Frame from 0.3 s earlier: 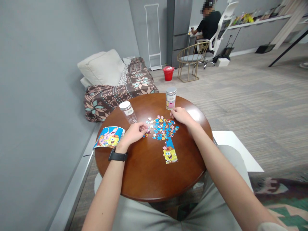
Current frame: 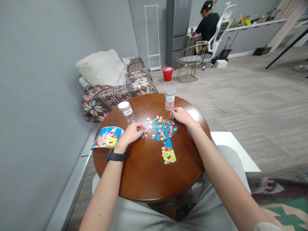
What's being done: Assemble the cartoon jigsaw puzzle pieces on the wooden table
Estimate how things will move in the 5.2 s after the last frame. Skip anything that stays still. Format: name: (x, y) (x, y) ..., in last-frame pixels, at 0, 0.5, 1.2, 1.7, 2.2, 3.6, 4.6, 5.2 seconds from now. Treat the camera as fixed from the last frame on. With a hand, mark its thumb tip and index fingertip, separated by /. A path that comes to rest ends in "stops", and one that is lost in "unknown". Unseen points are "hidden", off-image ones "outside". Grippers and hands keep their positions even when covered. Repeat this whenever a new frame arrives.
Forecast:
pink puzzle piece: hidden (144, 129) (159, 141) (162, 142) (161, 142) (163, 144) (163, 145) (164, 146)
left hand: (145, 131)/(146, 132) (145, 130)/(145, 129) (159, 140)/(158, 137) (162, 141)/(161, 139) (160, 141)/(161, 139) (164, 142)/(162, 140) stops

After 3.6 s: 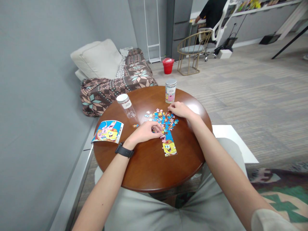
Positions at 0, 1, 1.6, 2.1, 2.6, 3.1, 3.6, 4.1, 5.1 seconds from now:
left hand: (164, 135)/(162, 133) (164, 137)/(162, 134) (164, 136)/(162, 133) (165, 138)/(164, 138) (165, 138)/(165, 139) (163, 137)/(162, 137) (161, 136)/(162, 138) (166, 146)/(164, 140) (155, 126)/(156, 126)

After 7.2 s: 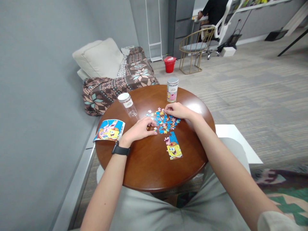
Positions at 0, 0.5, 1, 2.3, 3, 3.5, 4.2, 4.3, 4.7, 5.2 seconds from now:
white and pink puzzle piece: hidden hidden (163, 111) (157, 115) (165, 133) (166, 137) stops
left hand: (157, 133)/(156, 128) (156, 132)/(154, 129) (156, 127)/(153, 122) (160, 123)/(156, 121) (163, 136)/(160, 135) (163, 148)/(166, 144) (164, 148)/(167, 144) (164, 148)/(167, 144) (164, 149)/(167, 144) (163, 142)/(165, 140)
right hand: (165, 112)/(165, 113) (165, 112)/(165, 113) (164, 112)/(163, 113) (160, 120)/(157, 116) (165, 131)/(163, 128) (166, 135)/(161, 131) (164, 136)/(164, 134) (165, 136)/(164, 134) (163, 128)/(164, 129) (164, 124)/(164, 126)

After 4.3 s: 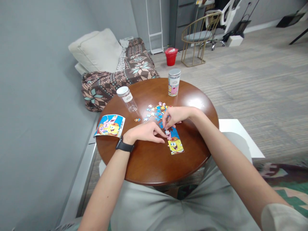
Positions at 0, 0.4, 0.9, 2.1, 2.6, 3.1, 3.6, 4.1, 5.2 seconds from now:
blue puzzle piece: hidden hidden hidden (156, 119) (154, 118) (146, 116) (152, 117) stops
left hand: (165, 143)/(168, 139) (165, 144)/(168, 139) (164, 137)/(166, 135) (155, 122)/(157, 121) (154, 121)/(155, 115) (148, 118)/(147, 115) (151, 120)/(152, 116) (150, 120)/(148, 117) (146, 118)/(145, 118)
right hand: (166, 131)/(165, 129) (164, 123)/(165, 124) (165, 119)/(165, 121) (170, 103)/(169, 105) (172, 102)/(172, 105) (183, 90)/(180, 93) (181, 91)/(178, 94) (177, 92)/(175, 96) (176, 95)/(175, 98)

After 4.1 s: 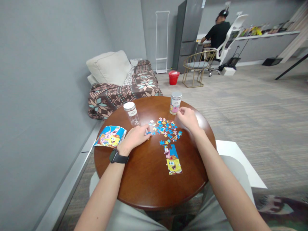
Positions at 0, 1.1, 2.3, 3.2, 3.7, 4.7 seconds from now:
left hand: (150, 135)/(149, 132) (147, 132)/(146, 132) (135, 135)/(139, 134) (144, 132)/(145, 127) stops
right hand: (178, 112)/(176, 114) (177, 114)/(176, 117) (176, 115)/(174, 117) (171, 125)/(166, 121) (174, 123)/(170, 122) (171, 125)/(168, 124)

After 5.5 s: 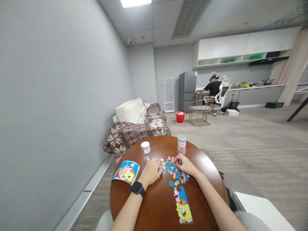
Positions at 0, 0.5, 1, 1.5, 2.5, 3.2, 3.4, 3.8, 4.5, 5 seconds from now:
left hand: (161, 166)/(161, 167) (161, 167)/(159, 166) (161, 166)/(159, 166) (162, 165)/(160, 164) (166, 162)/(166, 161) (163, 159)/(164, 159) stops
right hand: (178, 165)/(174, 163) (176, 164)/(174, 162) (176, 164)/(174, 162) (177, 163)/(175, 161) (176, 164)/(174, 161) (169, 159)/(165, 160) stops

